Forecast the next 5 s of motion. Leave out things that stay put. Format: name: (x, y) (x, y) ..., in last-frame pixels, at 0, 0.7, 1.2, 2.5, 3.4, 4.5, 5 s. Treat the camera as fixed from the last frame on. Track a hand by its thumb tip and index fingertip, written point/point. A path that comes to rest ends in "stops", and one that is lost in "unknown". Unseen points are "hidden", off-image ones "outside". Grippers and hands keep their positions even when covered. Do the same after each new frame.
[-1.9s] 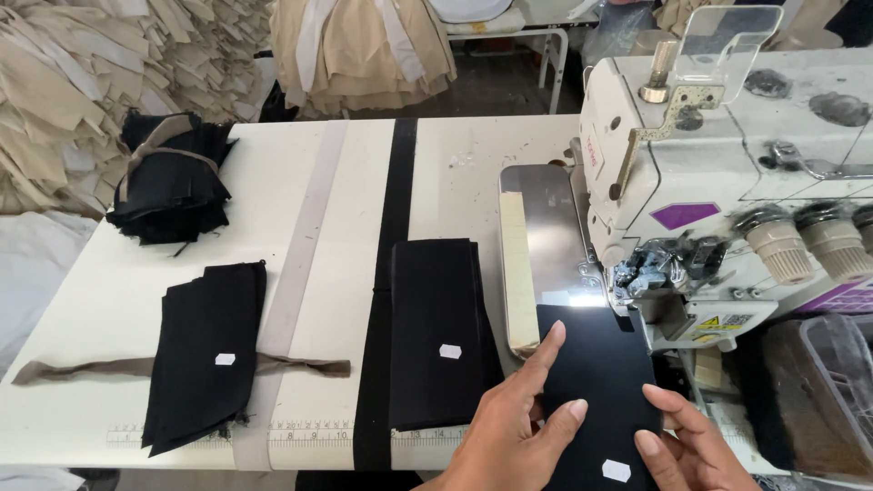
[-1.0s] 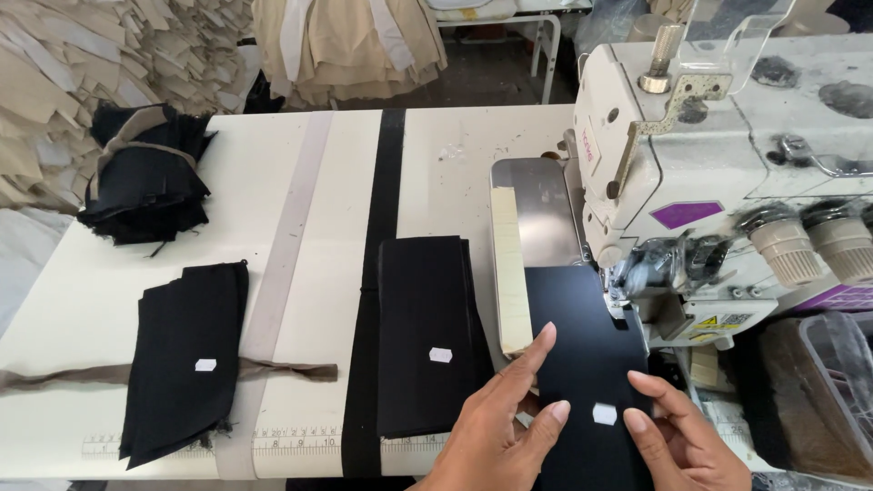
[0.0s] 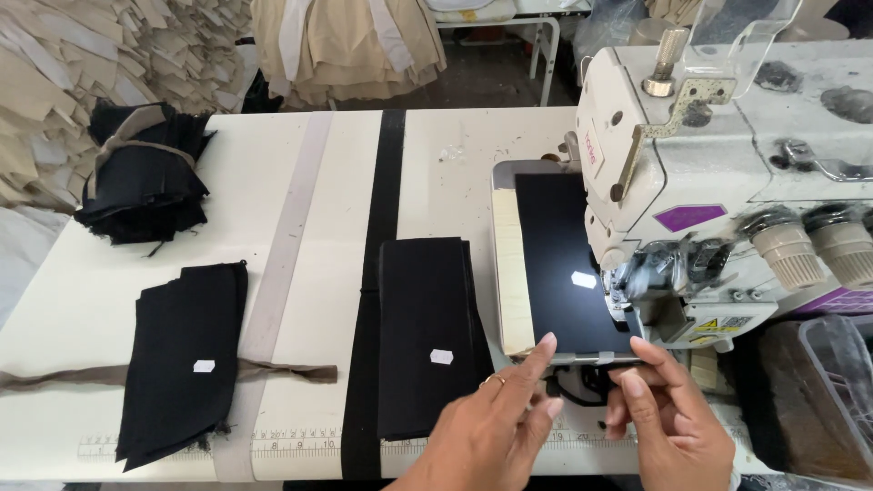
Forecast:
black fabric piece with white sticker: (563, 259) (456, 96) (189, 352) stops
black fabric piece with white sticker: (427, 336) (427, 336) (427, 336) (430, 344) (434, 379) (597, 410) (596, 395)
left hand: (553, 410)/(546, 337) (433, 79)/(432, 81) (168, 340)/(107, 313) (391, 389)/(392, 344) (429, 359)/(429, 298) (569, 394)/(552, 319) (568, 393)/(559, 326)
right hand: (632, 378)/(635, 341) (460, 445)/(446, 402) (463, 425)/(444, 403) (445, 453)/(441, 431) (514, 478)/(505, 427) (627, 423)/(637, 369) (629, 410)/(638, 371)

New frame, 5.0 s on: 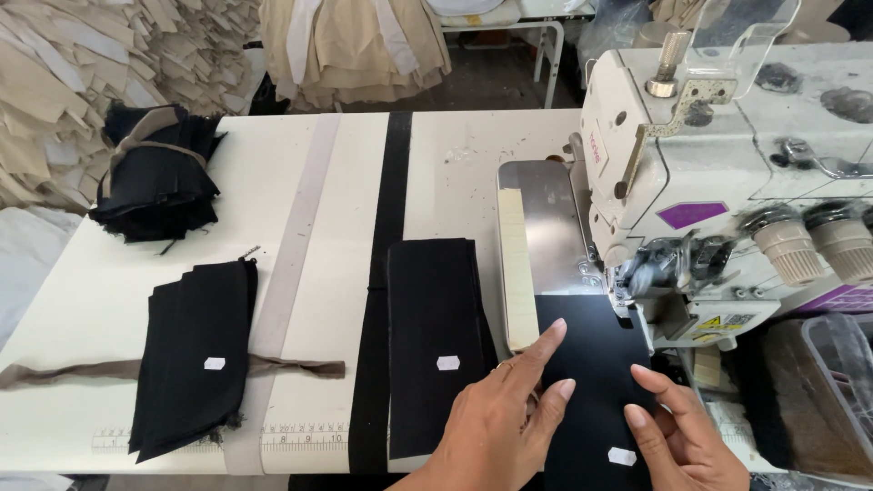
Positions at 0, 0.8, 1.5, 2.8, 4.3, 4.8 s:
black fabric piece with white sticker: (595, 391) (580, 332) (218, 350) stops
black fabric piece with white sticker: (435, 342) (435, 342) (435, 342) (435, 342) (601, 402) (603, 395)
left hand: (566, 389)/(559, 323) (563, 399)/(563, 335) (549, 364)/(549, 322) (275, 342)/(274, 318) (586, 394)/(575, 322) (591, 389)/(579, 313)
right hand: (628, 408)/(637, 370) (628, 396)/(636, 357) (630, 393)/(636, 357) (469, 429)/(457, 405) (644, 448)/(647, 398) (649, 435)/(649, 389)

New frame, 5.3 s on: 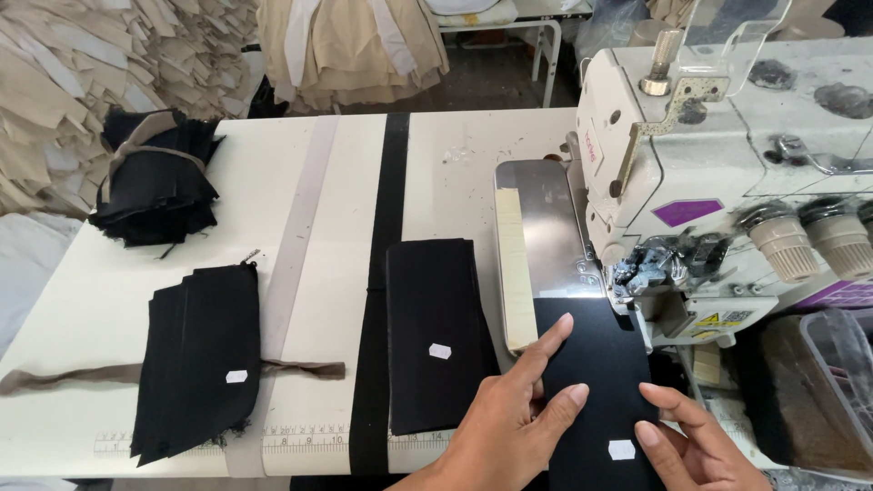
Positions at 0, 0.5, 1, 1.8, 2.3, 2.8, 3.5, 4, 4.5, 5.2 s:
black fabric piece with white sticker: (596, 394) (595, 390) (588, 359) (577, 292) (569, 251) (547, 153) (209, 312) (219, 346) stops
black fabric piece with white sticker: (435, 333) (435, 333) (435, 333) (435, 333) (435, 333) (435, 333) (435, 333) (435, 333) (496, 371) (610, 419)
left hand: (580, 393)/(567, 313) (578, 390)/(566, 310) (574, 392)/(565, 313) (570, 393)/(563, 316) (563, 383)/(552, 323) (526, 141)/(509, 159) (177, 295)/(179, 264) (340, 375)/(344, 343) (444, 458)/(465, 400) (575, 390)/(567, 329)
right hand: (640, 433)/(644, 388) (638, 422)/(640, 386) (632, 402)/(640, 370) (635, 382)/(638, 348) (645, 382)/(645, 350) (548, 440)/(518, 426) (456, 438)/(440, 399) (455, 417)/(452, 396) (523, 468)/(510, 437) unknown

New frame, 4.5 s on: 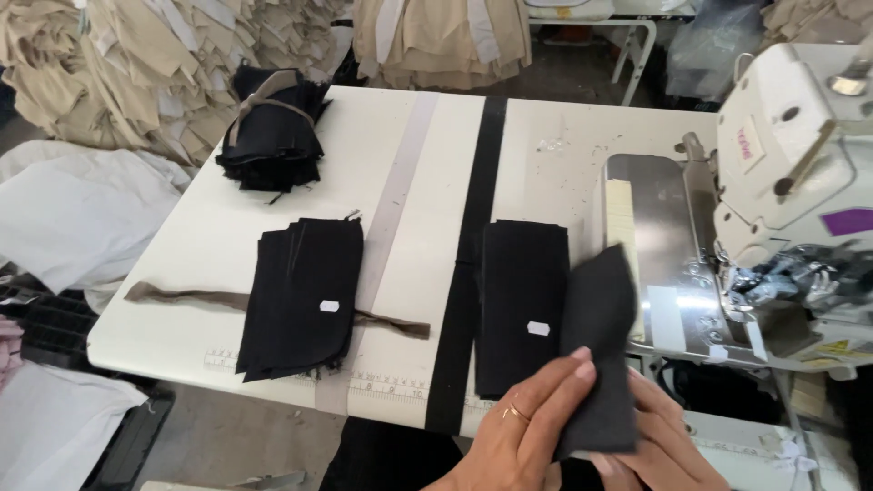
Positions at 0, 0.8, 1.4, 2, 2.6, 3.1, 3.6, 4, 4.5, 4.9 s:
black fabric piece with white sticker: (600, 352) (707, 421) (687, 405) (689, 387) (681, 328) (679, 268) (666, 184) (538, 89) (317, 289) (314, 291)
left hand: (553, 420)/(584, 369) (677, 385)/(668, 327) (675, 374)/(664, 306) (674, 379)/(680, 319) (667, 377)/(672, 319) (659, 378)/(668, 323) (657, 161)/(615, 125) (495, 82)/(497, 66) (303, 268)/(275, 242) (411, 303)/(406, 284)

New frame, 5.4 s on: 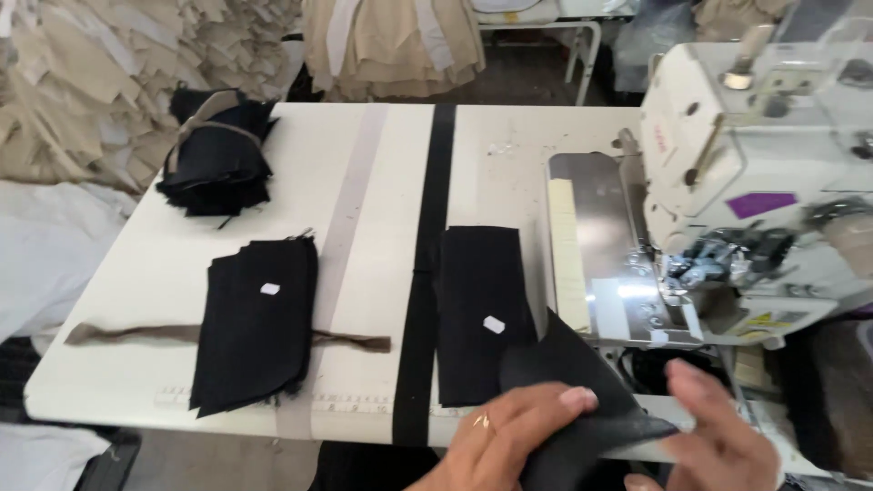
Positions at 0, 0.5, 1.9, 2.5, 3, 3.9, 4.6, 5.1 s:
black fabric piece with white sticker: (580, 398) (642, 404) (629, 333) (623, 252) (592, 151) (259, 316) stops
left hand: (566, 460)/(578, 392) (617, 379)/(615, 324) (611, 375)/(604, 310) (607, 375)/(604, 316) (582, 138)/(569, 154) (276, 319)/(248, 283) (428, 358)/(432, 343) (455, 316)/(439, 285)
right hand: (629, 471)/(656, 441) (696, 458)/(701, 418) (682, 403)/(686, 374) (685, 376)/(681, 351) (577, 438)/(557, 424) (500, 412)/(493, 375) (513, 388)/(503, 379) (549, 418)/(530, 410)

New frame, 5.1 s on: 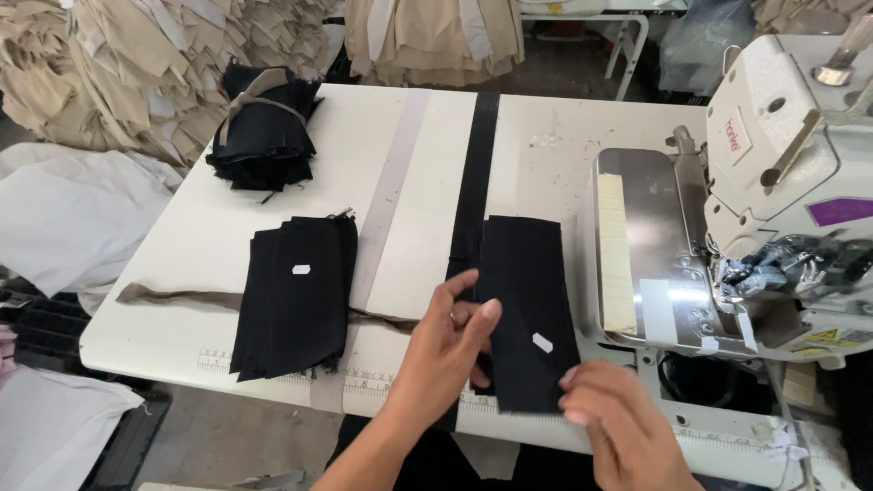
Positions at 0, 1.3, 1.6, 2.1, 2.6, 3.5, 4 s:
black fabric piece with white sticker: (529, 316) (534, 351) (529, 341) (524, 262) (631, 433) (692, 391) (694, 381)
black fabric piece with white sticker: hidden hidden hidden (522, 340) (571, 302) stops
left hand: (494, 307)/(476, 275) (504, 352)/(478, 290) (499, 356)/(475, 298) (500, 277)/(469, 225) (585, 382)/(575, 321) (653, 386)/(649, 318) (652, 387)/(651, 318)
right hand: (584, 417)/(564, 407) (578, 388)/(583, 331) (572, 386)/(582, 331) (550, 311)/(556, 297) (686, 418)/(711, 371) (735, 386)/(736, 355) (732, 403)/(742, 362)

